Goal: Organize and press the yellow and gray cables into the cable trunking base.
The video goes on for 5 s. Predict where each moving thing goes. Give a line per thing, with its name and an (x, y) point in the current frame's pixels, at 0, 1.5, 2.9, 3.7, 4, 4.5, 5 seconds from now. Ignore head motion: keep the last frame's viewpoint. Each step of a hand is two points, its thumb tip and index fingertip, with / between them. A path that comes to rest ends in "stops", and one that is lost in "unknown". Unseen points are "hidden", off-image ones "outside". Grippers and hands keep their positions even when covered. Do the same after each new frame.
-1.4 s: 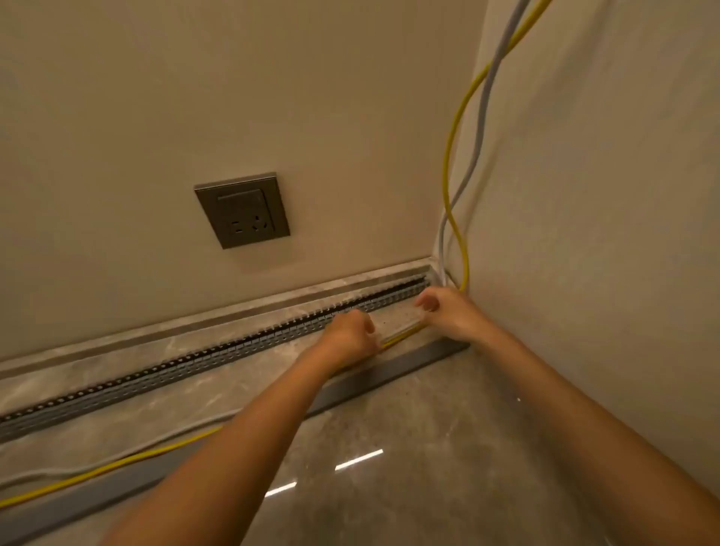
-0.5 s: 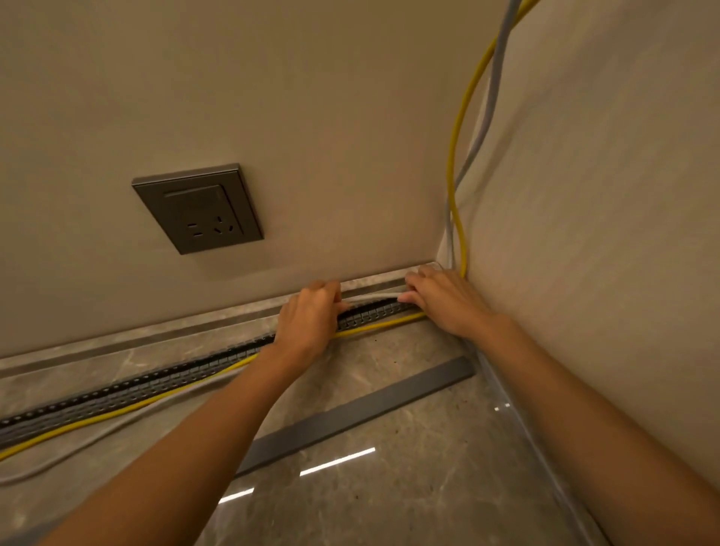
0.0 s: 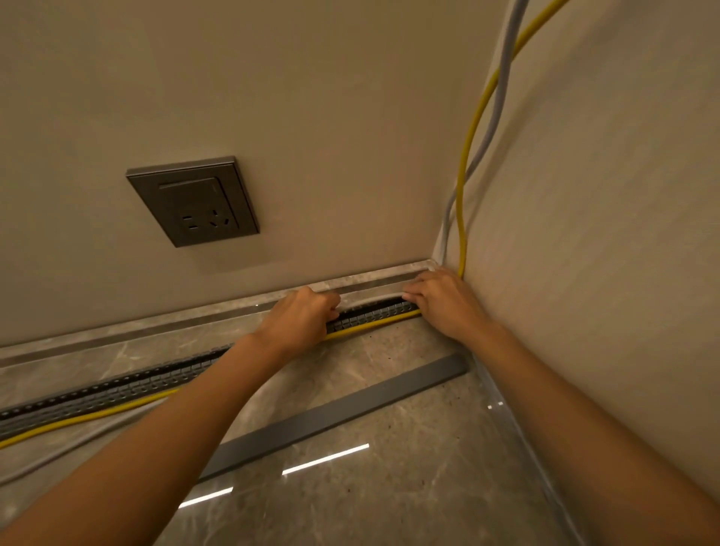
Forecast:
yellow cable: (374, 324) (369, 343) (363, 320) (278, 338) (278, 336) (289, 338) (302, 335)
gray cable: (371, 299) (155, 410) (176, 405) (127, 382) (130, 370) (148, 377) (165, 367)
left hand: (337, 307)/(326, 317) (322, 319)/(314, 316) (317, 325)/(320, 324) (235, 349)/(245, 336) (236, 334)/(239, 330) (249, 372)/(246, 369) (263, 390)/(271, 373)
right hand: (406, 289)/(402, 290) (410, 340)/(413, 307) (424, 303)/(420, 302) (320, 333)/(310, 331) (322, 330)/(313, 332) (323, 329)/(318, 331) (328, 335)/(321, 322)

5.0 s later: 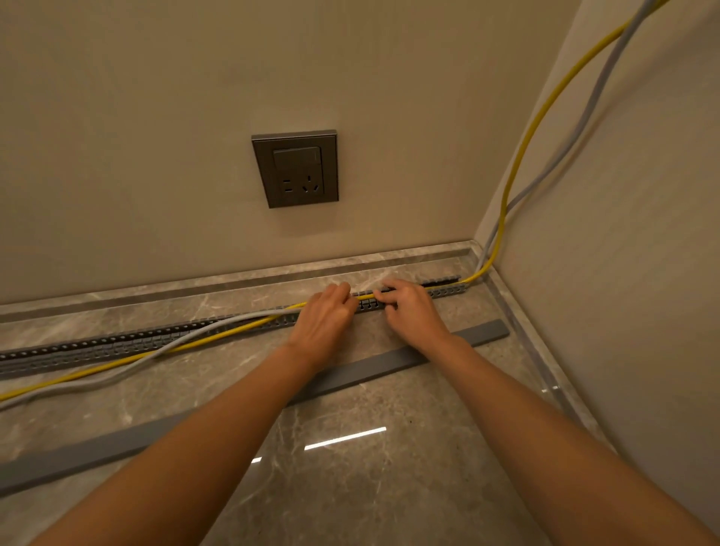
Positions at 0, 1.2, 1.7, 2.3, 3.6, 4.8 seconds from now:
yellow cable: (364, 297) (269, 320) (281, 306) (275, 315) (162, 333) (177, 332)
gray cable: (248, 316) (271, 314) (275, 311) (142, 354) outside (31, 357)
left hand: (326, 344)/(336, 328) (244, 318)/(250, 307) (222, 350)/(234, 327) (232, 333)/(233, 332) (133, 343)/(133, 337) (135, 345)/(144, 335)
right hand: (386, 299)/(377, 289) (292, 313)/(287, 305) (289, 314)/(294, 306) (291, 314)/(296, 319) (179, 336)/(180, 324) (209, 332)/(201, 331)

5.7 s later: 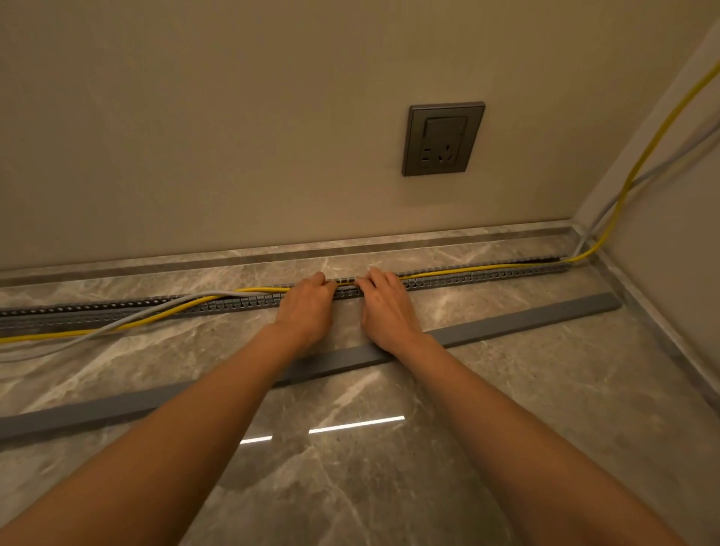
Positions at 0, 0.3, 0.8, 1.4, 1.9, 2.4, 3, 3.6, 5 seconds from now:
yellow cable: (347, 285) (336, 286) (250, 289) (193, 291) (206, 291) (246, 289) (242, 291) (235, 284) (237, 299)
gray cable: (219, 294) (214, 294) (230, 293) (192, 289) (206, 286) (237, 294) (233, 295) (232, 294) (75, 322)
left hand: (325, 298)/(333, 278) (307, 284)/(314, 267) (193, 294)/(196, 283) (152, 293)/(159, 294) (171, 293)/(164, 292) (212, 292)/(216, 291) (202, 292)/(206, 286) (208, 290)/(211, 288) (215, 292)/(194, 285)
right hand: (368, 300)/(359, 279) (366, 295)/(357, 275) (282, 302)/(272, 281) (220, 295)/(224, 291) (232, 294)/(233, 291) (259, 293)/(261, 284) (263, 285)/(264, 282) (257, 285)/(258, 285) (254, 303)/(261, 287)

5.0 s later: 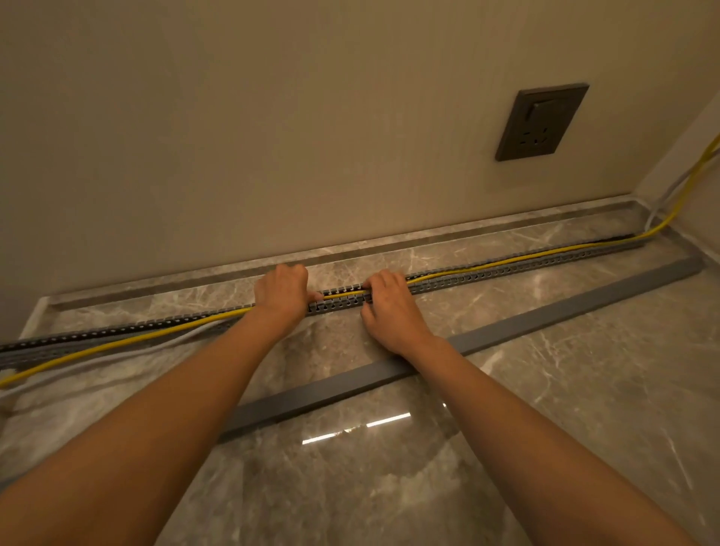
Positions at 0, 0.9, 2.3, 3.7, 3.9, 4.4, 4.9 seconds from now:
yellow cable: (343, 295) (229, 313) (237, 310) (155, 321) (132, 328) (115, 314) (122, 314)
gray cable: (197, 331) (213, 323) (97, 341) (147, 324) (122, 328) (110, 312) (121, 319)
left hand: (320, 290)/(294, 286) (214, 328)/(209, 318) (225, 306)/(212, 312) (131, 308)/(127, 311) (101, 323)/(94, 329) (65, 319)/(93, 299) (102, 317)/(100, 324)
right hand: (366, 297)/(365, 281) (255, 314)/(249, 300) (265, 306)/(254, 305) (167, 324)/(173, 307) (132, 330)/(135, 322) (123, 321)/(141, 332) (136, 320)/(143, 317)

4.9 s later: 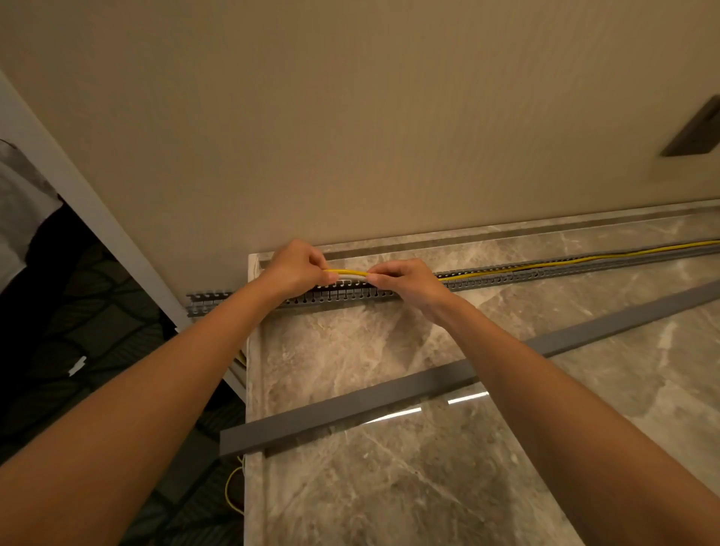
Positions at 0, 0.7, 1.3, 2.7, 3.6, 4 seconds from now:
yellow cable: (352, 272) (355, 286) (353, 285) (338, 285) (232, 293) (241, 289)
gray cable: (351, 277) (354, 290) (356, 289) (214, 341) (204, 306) (216, 300)
left hand: (339, 274)/(334, 280) (342, 285)/(331, 287) (334, 288)/(336, 288) (184, 302)/(211, 328) (164, 250)/(168, 300) (193, 253)/(192, 290)
right hand: (367, 278)/(362, 277) (372, 287)/(370, 290) (378, 279)/(382, 283) (251, 290)/(251, 287) (262, 274)/(264, 291) (258, 291)/(261, 297)

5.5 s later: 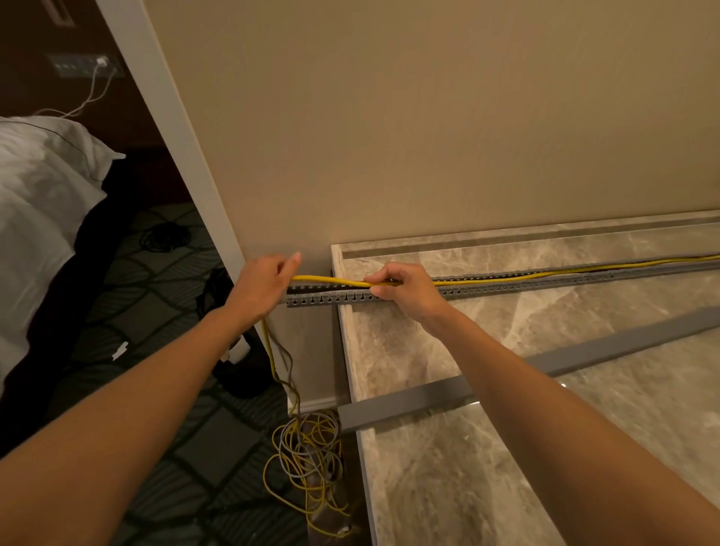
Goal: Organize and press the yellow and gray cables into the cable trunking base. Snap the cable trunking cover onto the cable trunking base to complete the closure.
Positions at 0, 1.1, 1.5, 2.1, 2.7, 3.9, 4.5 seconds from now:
yellow cable: (335, 281) (398, 287) (500, 283) (490, 265) stops
gray cable: (326, 290) (277, 308) (277, 307) outside stops
long gray trunking cover: (557, 361) (557, 361) (557, 361) (573, 351) (630, 343) (628, 322) (711, 287)
left hand: (299, 252)/(286, 284) (347, 311)/(360, 302) (379, 288)/(378, 281) (582, 383)/(553, 353) outside/(711, 321) outside outside
right hand: (373, 290)/(367, 284) (433, 301)/(417, 284) (440, 296)/(423, 274) (618, 358)/(592, 338) outside outside outside

